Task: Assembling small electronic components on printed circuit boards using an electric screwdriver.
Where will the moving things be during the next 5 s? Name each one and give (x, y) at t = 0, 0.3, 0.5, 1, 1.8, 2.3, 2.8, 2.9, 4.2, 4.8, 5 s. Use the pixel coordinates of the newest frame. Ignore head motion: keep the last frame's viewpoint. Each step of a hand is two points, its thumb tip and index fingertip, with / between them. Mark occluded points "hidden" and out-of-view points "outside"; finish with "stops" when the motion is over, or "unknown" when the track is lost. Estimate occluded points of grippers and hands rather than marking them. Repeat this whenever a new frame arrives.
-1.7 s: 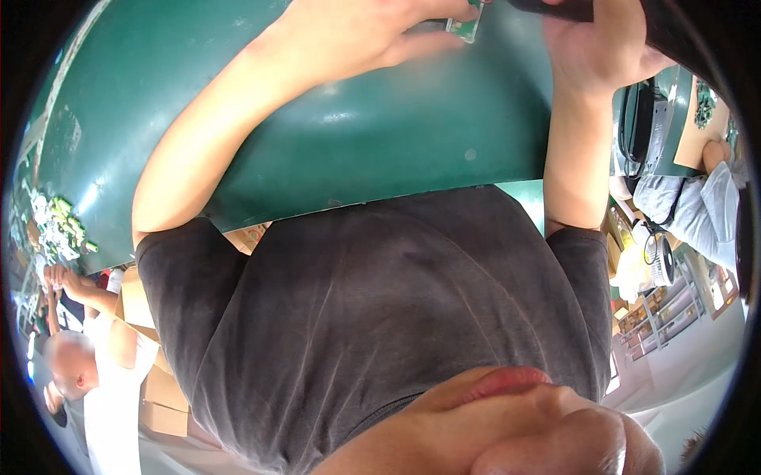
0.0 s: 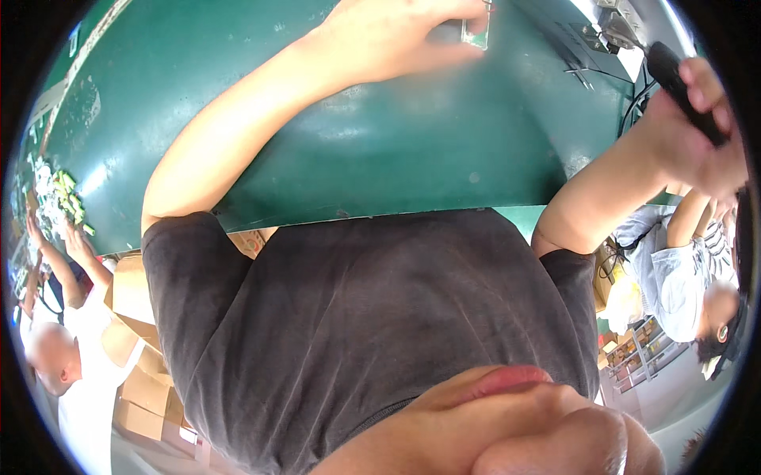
black electric screwdriver: hidden (676, 99) (661, 89) (605, 33) (682, 79) (614, 9) (616, 25) (609, 20) (608, 35) (681, 114) (680, 112)
green circuit board in white housing: (477, 26) (476, 28) (481, 29) (474, 32) outside hidden hidden hidden hidden hidden hidden
green circuit board in white housing: hidden hidden hidden hidden hidden hidden hidden hidden hidden (488, 20) (484, 51)
left hand: (471, 46)/(480, 23) (469, 44)/(480, 23) (471, 44)/(481, 22) (480, 46)/(498, 17) (472, 30)/outside unknown

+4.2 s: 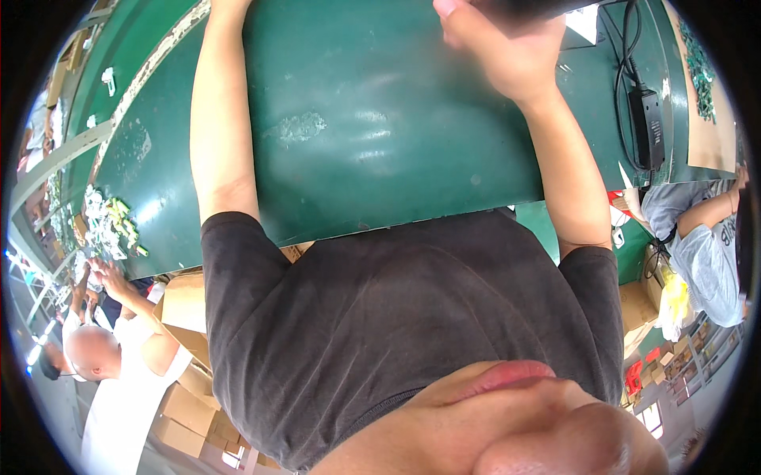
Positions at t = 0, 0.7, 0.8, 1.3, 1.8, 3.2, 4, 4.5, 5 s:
black electric screwdriver: (529, 7) (619, 45) (624, 45) (636, 46) (556, 28) outside (599, 18) (549, 2) outside
green circuit board in white housing: hidden (442, 37) (446, 65) (456, 60) (458, 69) (447, 52) (443, 37) (445, 38) hidden
left hand: outside (437, 55)/(433, 43) (445, 65)/(447, 53) (449, 69)/(450, 41) (448, 83)/(453, 62) (453, 88)/(450, 62) (447, 62)/outside (449, 60)/outside (455, 59)/outside

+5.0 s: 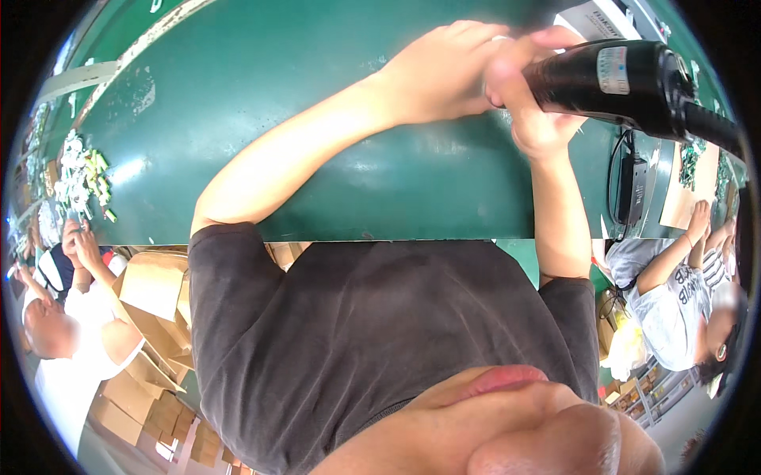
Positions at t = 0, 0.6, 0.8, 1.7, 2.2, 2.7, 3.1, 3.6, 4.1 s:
black electric screwdriver: (601, 81) (576, 41) (569, 45) (596, 62) (692, 148) (630, 104) (610, 105) stops
green circuit board in white housing: hidden hidden hidden hidden (485, 45) (485, 87) (487, 100) (490, 100) (496, 105)
left hand: (490, 99)/(510, 48) outside outside outside (471, 98)/(472, 90) (472, 102)/(483, 78) (468, 120)/(480, 98) (472, 120)/(487, 97) (477, 90)/(501, 78)
right hand: (497, 66)/(536, 25) (490, 46)/(508, 27) (496, 48)/(513, 35) (510, 54)/(568, 18) (672, 96)/(684, 91) (591, 74)/(674, 46) (565, 79)/(660, 52) (572, 79)/(660, 52) (568, 74)/(658, 45)

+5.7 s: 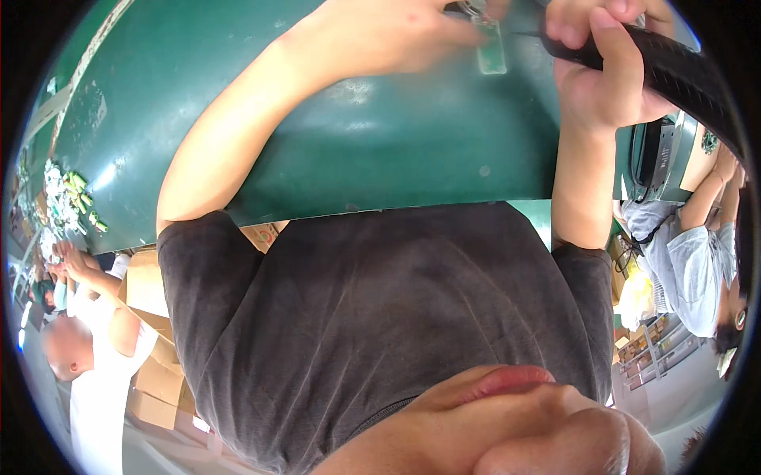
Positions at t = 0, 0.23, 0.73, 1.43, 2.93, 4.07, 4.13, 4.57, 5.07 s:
black electric screwdriver: (664, 67) (657, 63) (645, 52) (638, 40) (640, 37) (632, 33) (635, 35) (648, 49) hidden
left hand: (467, 43)/(475, 33) (483, 74)/(490, 47) (484, 64)/(485, 45) (486, 63)/(493, 44) (471, 67)/(477, 45) (469, 62)/(479, 40) (469, 62)/(480, 39) (472, 66)/(488, 43) (468, 63)/(481, 40)

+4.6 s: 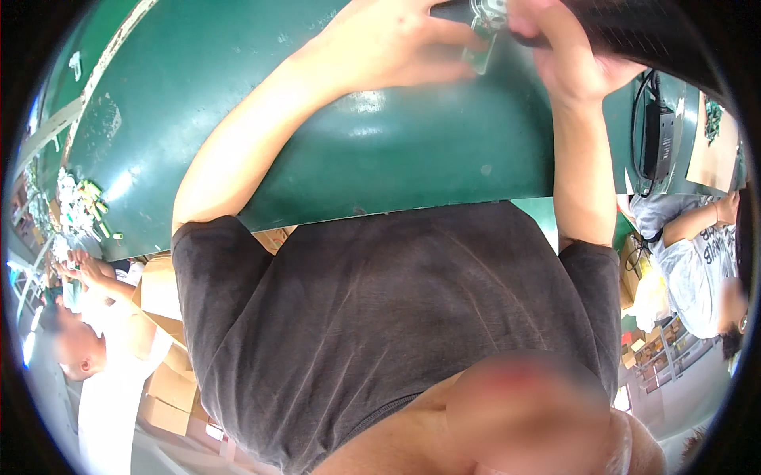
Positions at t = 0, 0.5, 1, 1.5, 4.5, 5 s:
black electric screwdriver: (624, 26) hidden hidden (671, 55) hidden hidden
left hand: (461, 66)/(475, 43) (459, 65)/(468, 40) (460, 59)/(469, 37) (461, 61)/(468, 38) (457, 62)/(460, 33) (457, 66)/(461, 38)

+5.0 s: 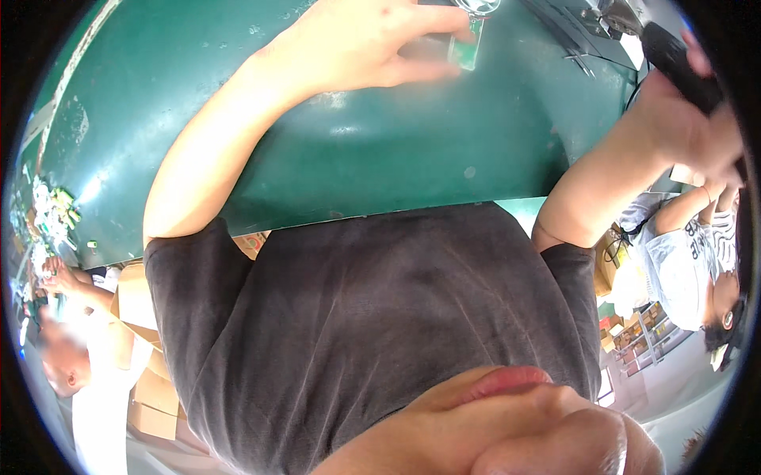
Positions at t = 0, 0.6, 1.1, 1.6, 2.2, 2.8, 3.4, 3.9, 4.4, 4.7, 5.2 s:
black electric screwdriver: hidden (662, 75) (636, 51) (634, 34) (711, 120) outside (634, 20) hidden (707, 90) (656, 73) (637, 67)
green circuit board in white housing: (468, 33) (469, 39) (467, 39) (466, 35) outside hidden hidden hidden hidden hidden hidden
green circuit board in white housing: hidden hidden hidden hidden hidden hidden hidden outside (461, 0) (443, 29) (452, 37)
left hand: (448, 64)/(456, 34) (448, 61)/(458, 36) (446, 62)/(458, 37) (447, 60)/(455, 37) outside unknown

